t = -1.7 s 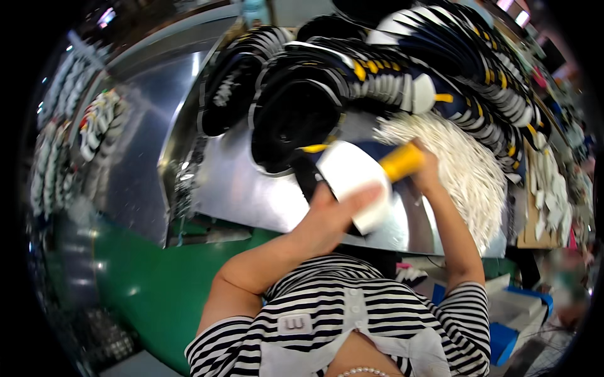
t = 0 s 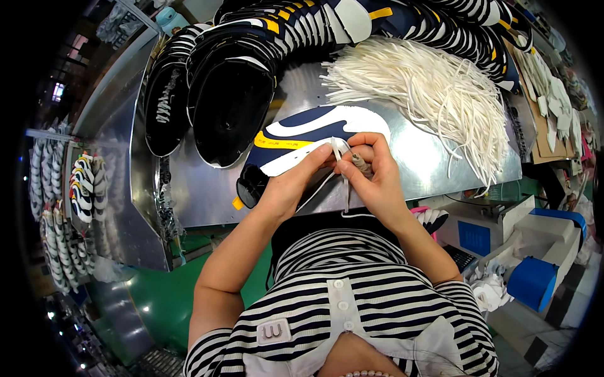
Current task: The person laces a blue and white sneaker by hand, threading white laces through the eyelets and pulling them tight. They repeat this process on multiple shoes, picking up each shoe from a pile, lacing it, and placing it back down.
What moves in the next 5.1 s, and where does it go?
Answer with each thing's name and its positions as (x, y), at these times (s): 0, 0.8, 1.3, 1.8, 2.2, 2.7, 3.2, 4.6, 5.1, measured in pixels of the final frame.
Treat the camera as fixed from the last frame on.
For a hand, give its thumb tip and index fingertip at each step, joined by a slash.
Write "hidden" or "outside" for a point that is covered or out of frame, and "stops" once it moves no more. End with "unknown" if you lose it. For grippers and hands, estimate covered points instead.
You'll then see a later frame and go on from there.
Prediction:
navy and white sneaker upper: (316, 146) (291, 167) (317, 145) (324, 142) (279, 107) (323, 164) (321, 162) (315, 161) (319, 163)
white shoelace: (345, 184) (333, 179) (338, 177) (350, 174) (341, 137) (359, 163) (358, 166) (337, 191) (350, 181)
small lacing awl: (361, 165) hidden hidden hidden (409, 251) (379, 150) (381, 156) (391, 149) (386, 149)
left hand: (325, 148)/(332, 143) (326, 172)/(326, 156) (317, 148)/(323, 156) (328, 177)/(323, 161) (274, 144)/(267, 129) (336, 184)/(330, 164) (346, 167)/(339, 167) (339, 178)/(334, 181) (339, 161)/(340, 157)
right hand: (340, 163)/(349, 143) (345, 161)/(344, 157) (366, 144)/(376, 126) (357, 167)/(361, 170) (399, 254)/(404, 250) (355, 156)/(355, 147) (372, 164)/(373, 155) (365, 157)/(380, 141) (367, 154)/(377, 146)

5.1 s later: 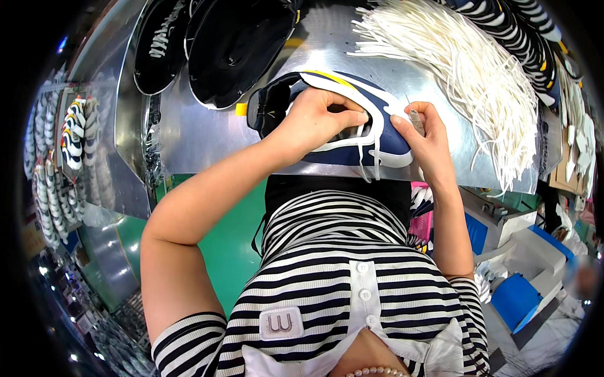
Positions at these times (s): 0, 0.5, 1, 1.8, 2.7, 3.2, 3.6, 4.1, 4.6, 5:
navy and white sneaker upper: (335, 118) (364, 130) (398, 107) (370, 113) (380, 121) (373, 111) (381, 120) (370, 114) (370, 113) (360, 109)
white shoelace: (368, 146) (257, 116) (423, 148) (395, 146) (398, 146) (400, 138) (395, 133) (395, 133) (395, 133) (377, 125)
small lacing awl: (415, 119) (448, 137) (454, 154) (412, 120) (411, 100) (410, 90) (412, 83) (394, 156) (395, 153) (372, 134)
left hand: (360, 120)/(361, 115) (109, 119)/(109, 116) (408, 116)/(410, 106) (393, 113)/(385, 110) (387, 117)/(380, 136) (389, 119)/(386, 114) (362, 154)/(366, 144) (371, 141)/(362, 125) (375, 142)/(370, 127) (367, 147)/(373, 131)
right hand: (393, 119)/(404, 112) (429, 133)/(435, 128) (438, 139)/(445, 127) (396, 119)/(413, 99) (419, 123)/(420, 123) (406, 93)/(409, 88) (414, 88)/(416, 81) (394, 159)/(396, 149) (395, 154)/(402, 145) (374, 139)/(382, 132)

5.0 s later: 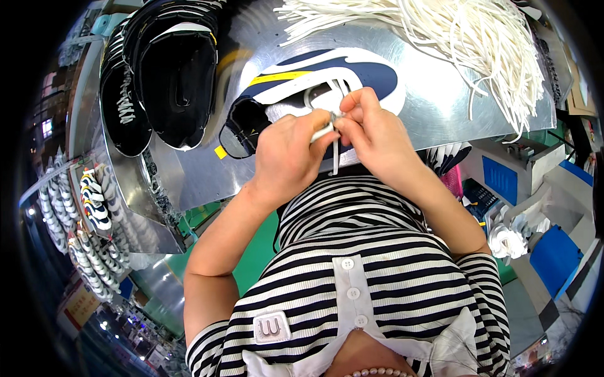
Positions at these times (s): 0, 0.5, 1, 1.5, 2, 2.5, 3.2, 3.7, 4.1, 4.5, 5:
navy and white sneaker upper: (311, 99) (312, 124) (317, 129) (316, 134) (305, 133) (298, 115) (319, 102) (337, 100) (322, 100) (318, 100) (323, 98)
white shoelace: (336, 108) (343, 154) (346, 156) (349, 142) (342, 139) (346, 120) (351, 98) (368, 119) (357, 97) (357, 93) (363, 97)
small lacing awl: (338, 118) (346, 129) (348, 138) (366, 99) (348, 120) (322, 101) (411, 89) (375, 176) (389, 86) (392, 94) (388, 134)
left hand: (334, 135)/(328, 119) (334, 159)/(326, 155) (335, 163)/(330, 159) (337, 155)/(299, 107) (313, 126)/(289, 103) (315, 131)/(300, 100) (313, 143)/(284, 104) (343, 127)/(340, 107) (345, 127)/(337, 107) (350, 120)/(330, 111) (353, 128)/(334, 117)
right hand: (341, 123)/(349, 111) (343, 138)/(333, 123) (347, 145)/(341, 133) (349, 100)/(344, 85) (341, 124)/(343, 108) (323, 116)/(333, 105) (392, 94)/(394, 86) (359, 184)/(357, 181) (365, 89)/(364, 79) (374, 97)/(379, 80) (376, 133)/(380, 129)

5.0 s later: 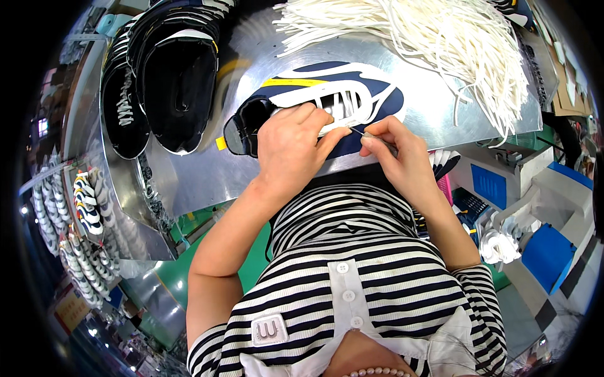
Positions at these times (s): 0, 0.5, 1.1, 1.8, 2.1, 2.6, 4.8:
navy and white sneaker upper: (316, 107) (307, 115) (296, 128) (299, 133) (300, 134) (299, 130) (304, 113)
white shoelace: (354, 106) (345, 133) (328, 154) (323, 132) (320, 128) (330, 129) (316, 112)
small lacing awl: (377, 141) (398, 147) (343, 119) (344, 95) (354, 87) (343, 92) (328, 158)
left hand: (344, 135)/(326, 125) (320, 150)/(316, 147) (316, 157)/(318, 148) (312, 120)/(283, 96) (301, 112)/(294, 103) (317, 119)/(291, 99) (290, 95)/(282, 83)
right hand: (366, 140)/(370, 137) (390, 141)/(394, 137) (330, 135)/(328, 119) (316, 105)/(318, 103) (334, 108)/(334, 111) (322, 102)/(323, 96) (307, 175)/(297, 164)

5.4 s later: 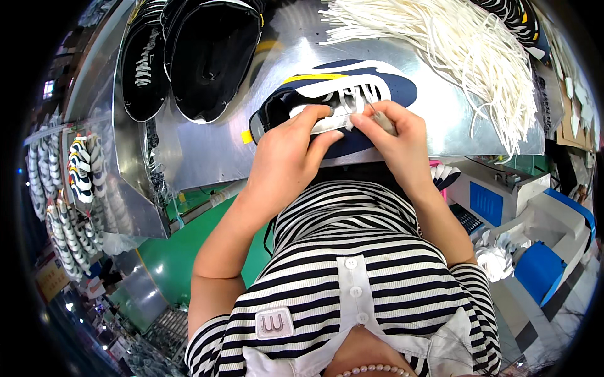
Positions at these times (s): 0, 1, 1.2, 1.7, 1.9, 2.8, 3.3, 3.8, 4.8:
navy and white sneaker upper: (335, 104) (337, 98) (338, 108) (336, 116) (337, 121) (322, 119) (322, 122) (323, 123) (319, 126)
white shoelace: (355, 104) (353, 104) (363, 114) (355, 117) (355, 119) (344, 126) (349, 124) (349, 121) (353, 125)
small lacing awl: (382, 121) (361, 127) (415, 102) (389, 123) (382, 132) (360, 104) (387, 122) (358, 147) (382, 111)
left hand: (336, 136)/(326, 118) (341, 139)/(340, 122) (345, 144)/(345, 128) (340, 145)/(329, 135) (329, 150)/(324, 123) (336, 147)/(326, 128) (334, 148)/(325, 125) (330, 149)/(327, 118) (332, 149)/(328, 114)
right hand: (352, 120)/(356, 121) (357, 133)/(364, 130) (391, 102)/(397, 89) (371, 129)/(373, 117) (367, 137)/(369, 127) (349, 109)/(352, 103) (365, 132)/(359, 122) (362, 149)/(353, 138) (376, 116)/(378, 107)

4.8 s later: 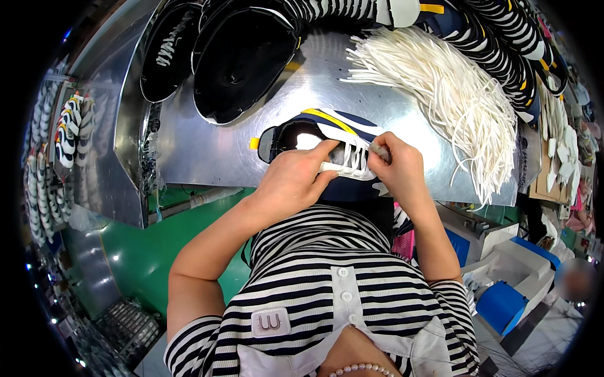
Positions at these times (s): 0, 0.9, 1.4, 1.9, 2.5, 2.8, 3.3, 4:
navy and white sneaker upper: (328, 154) (338, 164) (347, 166) (329, 162) (129, 104) (165, 51) stops
white shoelace: (353, 158) (354, 157) (334, 161) (163, 54) stops
small lacing awl: (379, 151) (390, 153) (381, 149) (387, 151) (368, 156) (374, 164) (386, 62) (480, 141)
navy and white sneaker upper: (243, 68) (243, 68) (243, 68) (243, 68) (243, 68) (243, 68) (246, 67) (316, 112)
left hand: (332, 176)/(335, 145) (350, 153)/(335, 144) (332, 174)/(331, 172) (286, 199)/(267, 174) (187, 62)/(177, 60) (199, 45)/(199, 29) (206, 113)/(202, 112) (431, 140)/(445, 115)
right hand: (373, 154)/(377, 147) (377, 148)/(378, 146) (372, 145)/(374, 144) (375, 146)/(378, 143) (355, 153)/(352, 153) (359, 161)/(358, 163) (380, 64)/(385, 59) (472, 142)/(466, 147)

